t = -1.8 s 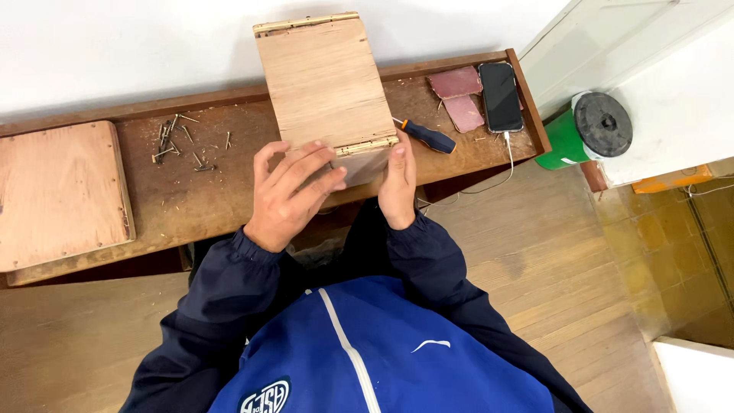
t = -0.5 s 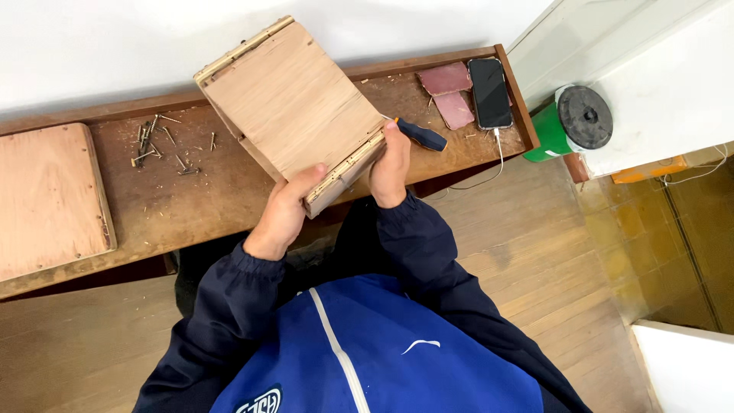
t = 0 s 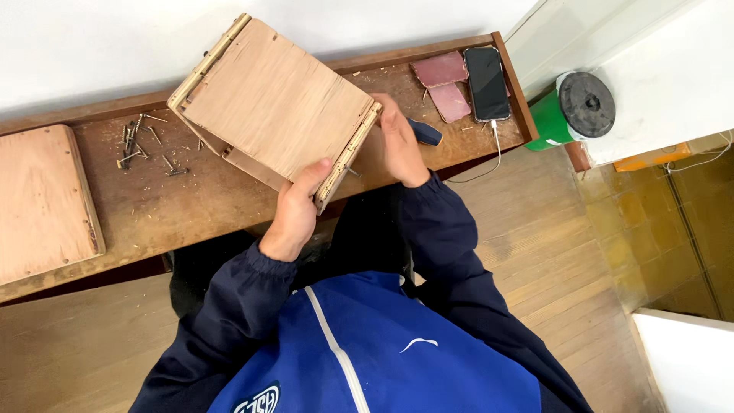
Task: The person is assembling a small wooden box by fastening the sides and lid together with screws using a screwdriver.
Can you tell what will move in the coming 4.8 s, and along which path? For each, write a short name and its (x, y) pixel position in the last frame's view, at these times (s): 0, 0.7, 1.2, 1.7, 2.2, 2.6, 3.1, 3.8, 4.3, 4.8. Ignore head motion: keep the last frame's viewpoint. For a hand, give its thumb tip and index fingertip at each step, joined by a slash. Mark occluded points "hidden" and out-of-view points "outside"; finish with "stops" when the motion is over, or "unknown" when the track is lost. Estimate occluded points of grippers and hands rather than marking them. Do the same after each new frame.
blue and orange screwdriver: (422, 132) (480, 152) (483, 164) (480, 168) (476, 158) (478, 156) (472, 153) stops
small metal screw: (351, 171) (362, 155) (370, 145) (371, 145) (369, 145) (369, 146) (366, 147) stops
left hand: (329, 155)/(323, 146) (345, 155)/(333, 139) (348, 153)/(334, 135) (345, 147)/(329, 128) (349, 148)/(329, 127) (353, 147)/(334, 126) (352, 149)/(332, 126) (349, 151)/(332, 129) stops
right hand: (388, 106)/(366, 92) (482, 166)/(488, 150) (486, 177)/(494, 162) (521, 193)/(540, 189) (545, 174)/(560, 165) (560, 168)/(563, 158) (566, 170)/(544, 145) (553, 176)/(536, 157) (543, 171)/(541, 158) (556, 152)/(528, 150)

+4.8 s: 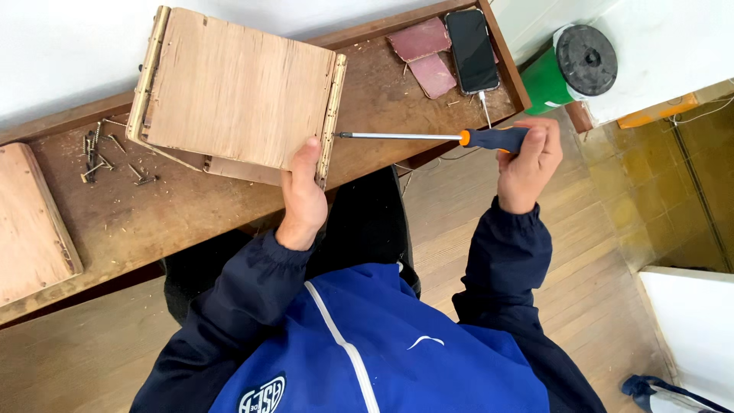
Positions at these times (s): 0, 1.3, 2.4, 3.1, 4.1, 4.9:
left hand: (316, 144)/(297, 117) (311, 142)/(291, 117) (315, 149)/(301, 125) (319, 155)/(306, 132) (315, 143)/(299, 121) (315, 153)/(300, 130)
right hand: (545, 125)/(517, 124) (522, 139)/(523, 125) (518, 138)/(523, 122) (523, 131)/(506, 141) (513, 138)/(501, 137) (511, 148)/(515, 133)

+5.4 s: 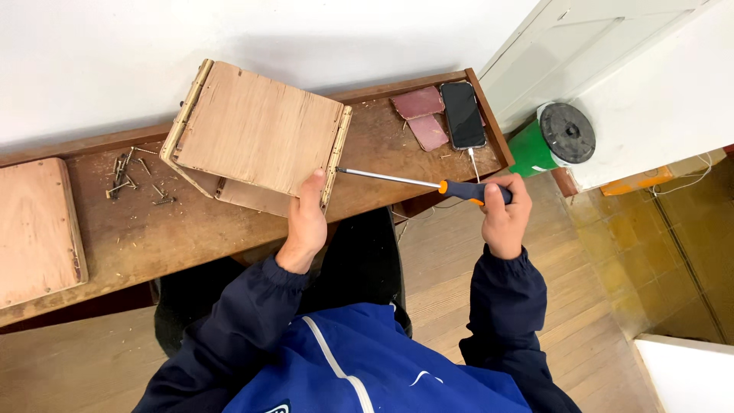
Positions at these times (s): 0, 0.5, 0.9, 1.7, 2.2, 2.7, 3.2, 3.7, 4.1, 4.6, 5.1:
blue and orange screwdriver: (430, 185) (432, 191) (465, 175) (419, 216) (425, 214) (430, 229) (443, 218) (443, 193) (438, 187) (427, 186) (429, 174)
small metal screw: hidden hidden hidden hidden (351, 194) (338, 219) (352, 184) (355, 154) (350, 153) (341, 155) (342, 151)
left hand: (324, 174)/(315, 159) (254, 204)/(289, 207) (121, 190)/(119, 176) (314, 192)/(318, 192) (350, 193)/(351, 194) (335, 221)/(342, 219) (368, 192)/(377, 180) (361, 160)/(378, 151) (363, 164)/(384, 150) (333, 208)/(308, 192) (331, 196)/(321, 190)
right hand: (492, 180)/(486, 185) (489, 191)/(475, 203) (494, 204)/(476, 213) (490, 224)/(478, 216) (498, 222)/(484, 215) (503, 238)/(496, 227) (508, 236)/(502, 227) (506, 211)/(504, 204) (501, 202)/(498, 194) (479, 214)/(489, 193) (504, 185)/(506, 177)

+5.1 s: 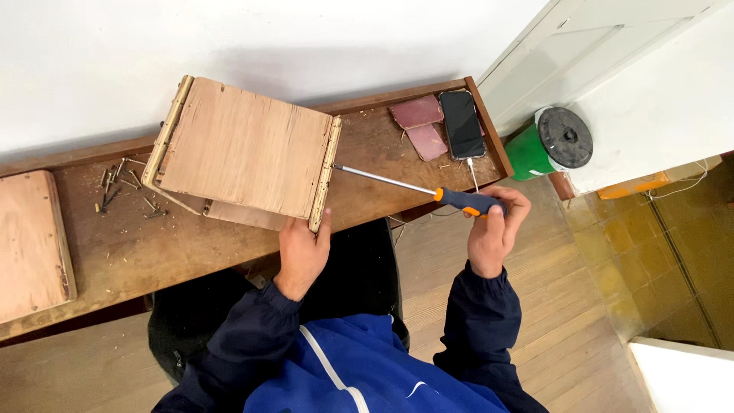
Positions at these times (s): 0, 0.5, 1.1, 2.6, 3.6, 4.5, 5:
blue and orange screwdriver: (424, 190) (425, 184) (425, 182) (413, 211) (433, 215) (454, 220) (474, 235)
small metal screw: hidden hidden hidden hidden hidden (366, 199) (391, 217)
left hand: (325, 212)/(314, 205) (328, 213)/(317, 209) (326, 215)/(317, 210) (289, 188)/(293, 190) (347, 191)/(367, 192) (357, 197)/(372, 196) (406, 219)/(410, 213)
right hand: (501, 204)/(503, 195) (509, 181)/(487, 185) (491, 178)/(479, 193) (483, 224)/(469, 210) (501, 233)/(495, 213) (517, 240)/(523, 223) (528, 254)/(546, 248)

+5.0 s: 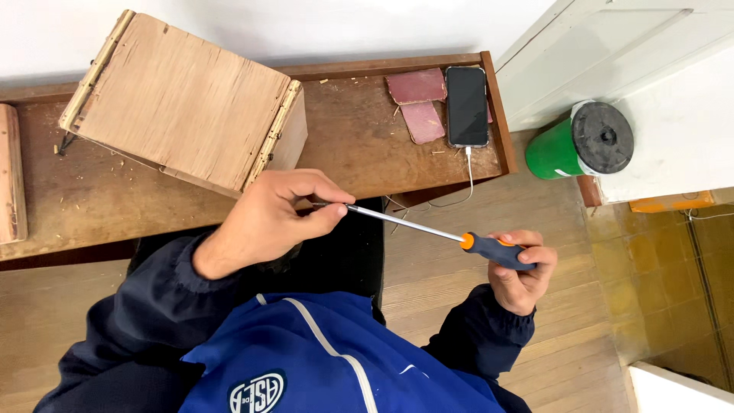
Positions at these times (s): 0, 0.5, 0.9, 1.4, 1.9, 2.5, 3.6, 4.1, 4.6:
blue and orange screwdriver: (447, 235) (443, 225) (441, 213) (410, 180) (418, 169) (413, 165) stops
small metal screw: (328, 204) (330, 182) (341, 172) (301, 122) (305, 114) (304, 118) (316, 122) stops
left hand: (344, 209)/(352, 203) (343, 186)/(352, 180) (345, 175)/(354, 164) (309, 133)/(326, 122) (310, 124)/(330, 113) (302, 126)/(321, 109) (286, 191)/(278, 193) (282, 190)/(275, 191) (280, 194)/(273, 194)
right hand: (502, 266)/(525, 263) (495, 257)/(518, 259) (503, 246)/(508, 225) (470, 220)/(482, 203) (481, 205)/(492, 189) (476, 197)/(485, 180) (462, 192)/(482, 172) (488, 192)/(476, 169) (487, 191)/(481, 171)

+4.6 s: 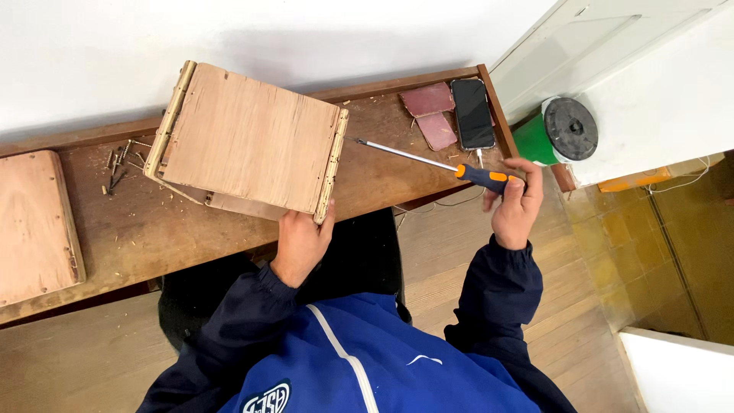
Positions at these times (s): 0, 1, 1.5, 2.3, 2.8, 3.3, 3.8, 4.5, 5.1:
right hand: (522, 180)/(509, 164) (524, 175)/(513, 163) (521, 175)/(507, 164) (519, 175)/(527, 156) (530, 180)/(526, 164) (530, 174)/(509, 164) (525, 169)/(509, 160) (509, 173)/(518, 165) (518, 168)/(509, 157)

